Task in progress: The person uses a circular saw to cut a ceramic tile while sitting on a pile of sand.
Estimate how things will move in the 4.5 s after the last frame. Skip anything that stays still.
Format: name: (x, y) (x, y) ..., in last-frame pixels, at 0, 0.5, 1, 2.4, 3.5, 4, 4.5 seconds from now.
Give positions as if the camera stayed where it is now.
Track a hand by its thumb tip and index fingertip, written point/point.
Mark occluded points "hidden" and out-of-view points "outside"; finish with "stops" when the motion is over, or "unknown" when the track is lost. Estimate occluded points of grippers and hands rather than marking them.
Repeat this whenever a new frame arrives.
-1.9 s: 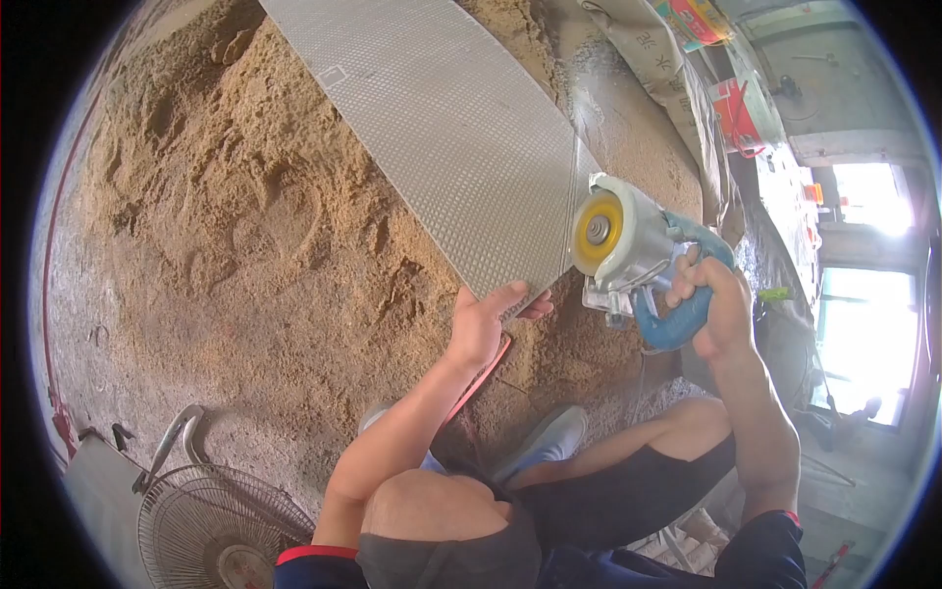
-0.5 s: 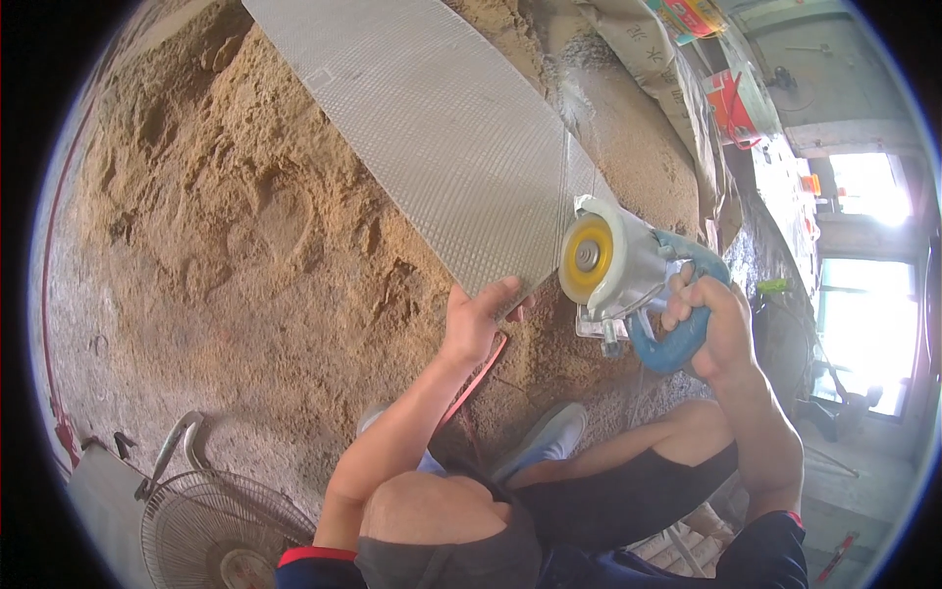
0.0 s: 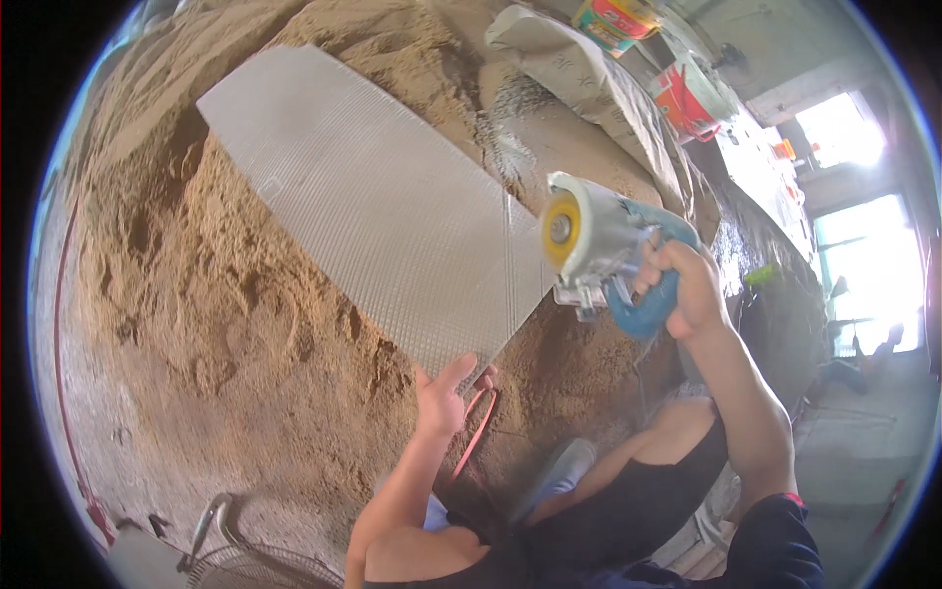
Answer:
circular saw with blue handle: (609, 247) (588, 205) (583, 200) (581, 207) (584, 221) (586, 231) (589, 239)
left hand: (471, 358)/(477, 351) (465, 361)/(471, 332) (472, 366)/(470, 328) (471, 364)/(474, 332) (474, 360)/(478, 329) stops
right hand: (658, 255)/(654, 241) (624, 211)/(624, 208) (623, 204)/(620, 200) (623, 206)/(611, 197) (627, 219)/(619, 211) (631, 233)/(625, 222) (630, 235)/(617, 223)

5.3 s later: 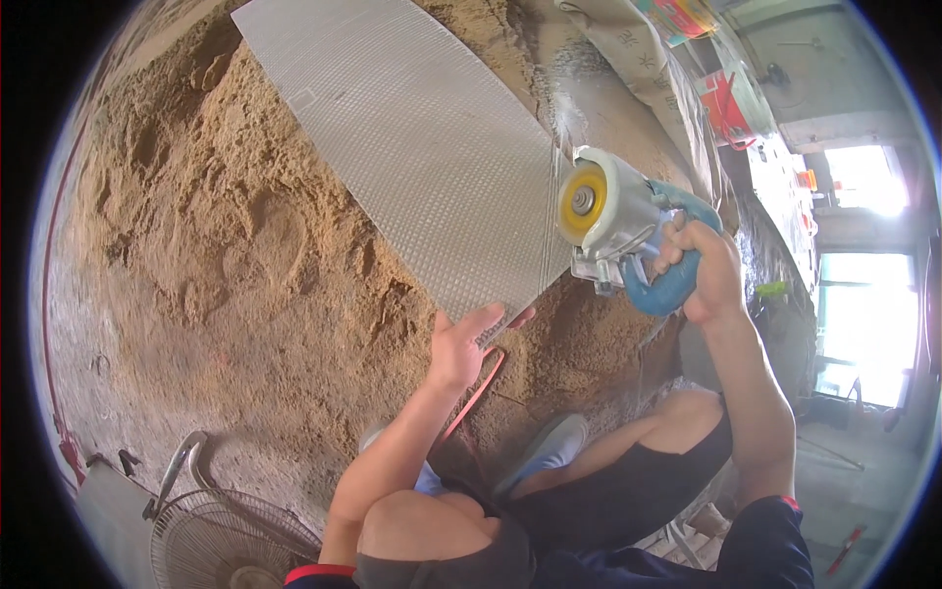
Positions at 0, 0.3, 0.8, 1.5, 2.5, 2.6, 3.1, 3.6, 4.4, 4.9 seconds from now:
circular saw with blue handle: (630, 221) (633, 227) (635, 238) (635, 251) (637, 270) (637, 272) (636, 286) (658, 216) (638, 169) (634, 168)
left hand: (495, 307)/(508, 288) (497, 307)/(508, 285) (498, 305)/(504, 289) (499, 305)/(496, 280) (501, 302)/(497, 287) (501, 302)/(498, 286) (502, 302)/(502, 289) (484, 309)/(479, 286) (485, 318)/(480, 291) (489, 320)/(491, 299)
right hand: (679, 233)/(670, 218) (681, 240)/(672, 222) (683, 252)/(677, 237) (686, 266)/(681, 251) (690, 284)/(685, 270) (691, 287)/(686, 271) (693, 299)/(688, 285) (702, 233)/(700, 219) (679, 185)/(672, 167) (678, 181)/(665, 161)

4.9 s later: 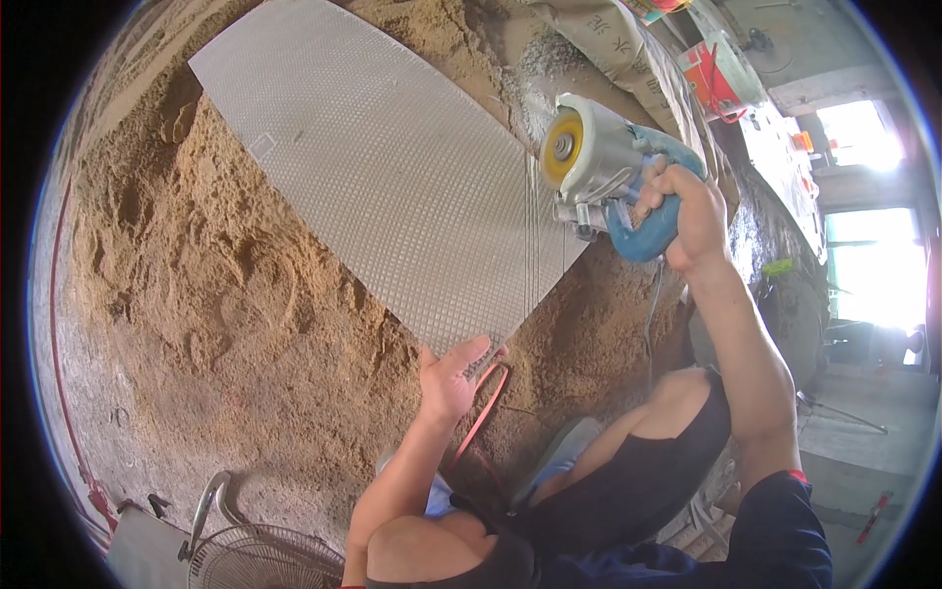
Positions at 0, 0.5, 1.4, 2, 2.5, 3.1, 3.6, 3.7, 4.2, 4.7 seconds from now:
circular saw with blue handle: (612, 169) (612, 172) (613, 182) (613, 191) (615, 201) (618, 210) (619, 218) (617, 221) (621, 232) (622, 248)
right hand: (661, 180)/(645, 158) (659, 182)/(651, 165) (661, 188)/(647, 170) (663, 199)/(653, 184) (665, 205)/(656, 195) (668, 220)/(657, 203) (671, 230)/(666, 216) (670, 232)/(665, 219) (674, 246)/(669, 230) (677, 260)/(673, 246)

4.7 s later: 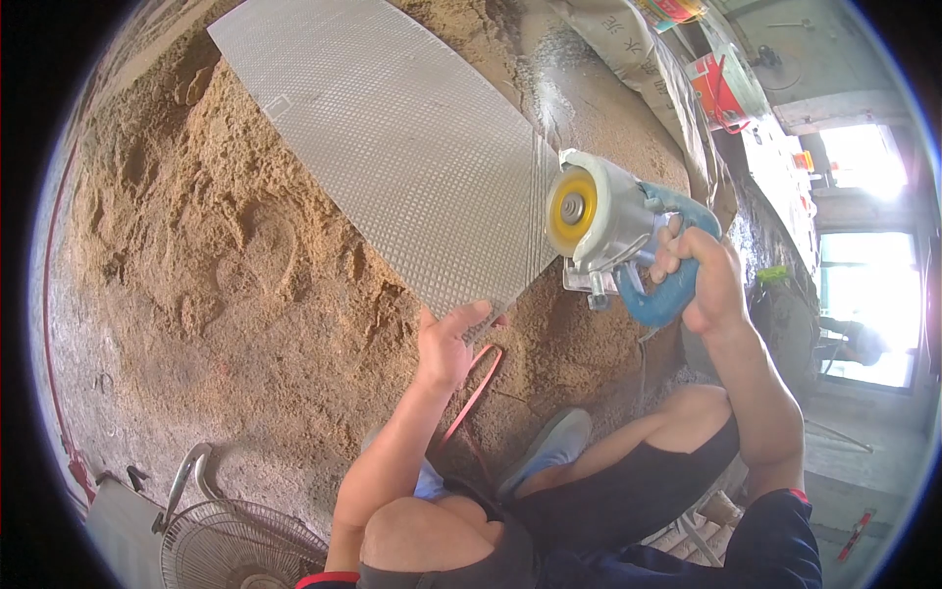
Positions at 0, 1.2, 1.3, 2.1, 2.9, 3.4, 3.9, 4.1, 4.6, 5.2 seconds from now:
circular saw with blue handle: (624, 230) (624, 253) (624, 257) (623, 271) (622, 231) (615, 171) (617, 153) stops
right hand: (677, 244)/(674, 230) (679, 268)/(675, 256) (679, 272)/(675, 260) (678, 284)/(677, 272) (675, 244)/(671, 235) (663, 183)/(659, 175) (663, 163)/(650, 142) (664, 163)/(651, 143) (661, 163)/(654, 150) (660, 167)/(646, 147)

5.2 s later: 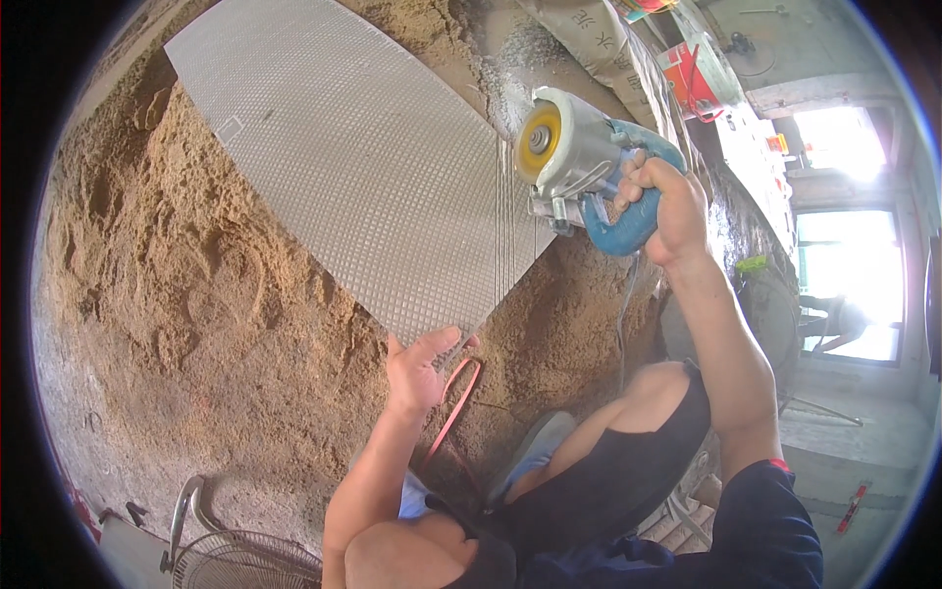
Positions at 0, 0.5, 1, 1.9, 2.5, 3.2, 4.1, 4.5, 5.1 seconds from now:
circular saw with blue handle: (589, 162) (590, 171) (591, 179) (594, 192) (594, 204) (596, 216) (596, 231) (598, 238) (597, 250)
right hand: (638, 172)/(623, 150) (639, 180)/(626, 163) (640, 189)/(636, 181) (644, 200)/(640, 193) (645, 211)/(637, 198) (647, 223)/(640, 210) (650, 239)/(645, 228) (653, 249)/(653, 241) (653, 262)/(656, 252)

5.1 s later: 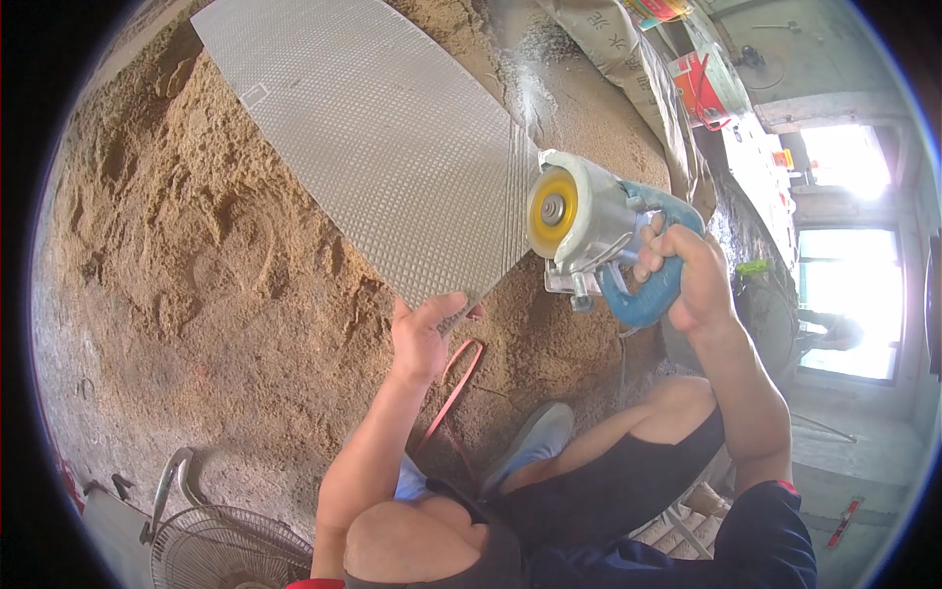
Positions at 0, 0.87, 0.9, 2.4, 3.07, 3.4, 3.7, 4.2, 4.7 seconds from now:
circular saw with blue handle: (606, 230) (607, 243) (607, 243) (609, 156) (601, 151) (601, 156) (602, 159) (601, 167) (602, 177)
left hand: (454, 295)/(463, 287) (453, 293)/(460, 288) (453, 293)/(459, 287) (449, 303)/(460, 267) (449, 308)/(452, 263) (447, 307)/(452, 268) (448, 307)/(456, 270) stops
right hand: (660, 243)/(662, 234) (662, 256)/(661, 243) (662, 257)/(660, 243) (648, 169)/(648, 158) (643, 163)/(641, 155) (643, 164)/(644, 158) (644, 168)/(645, 159) (647, 169)/(634, 160) (649, 176)/(636, 168)

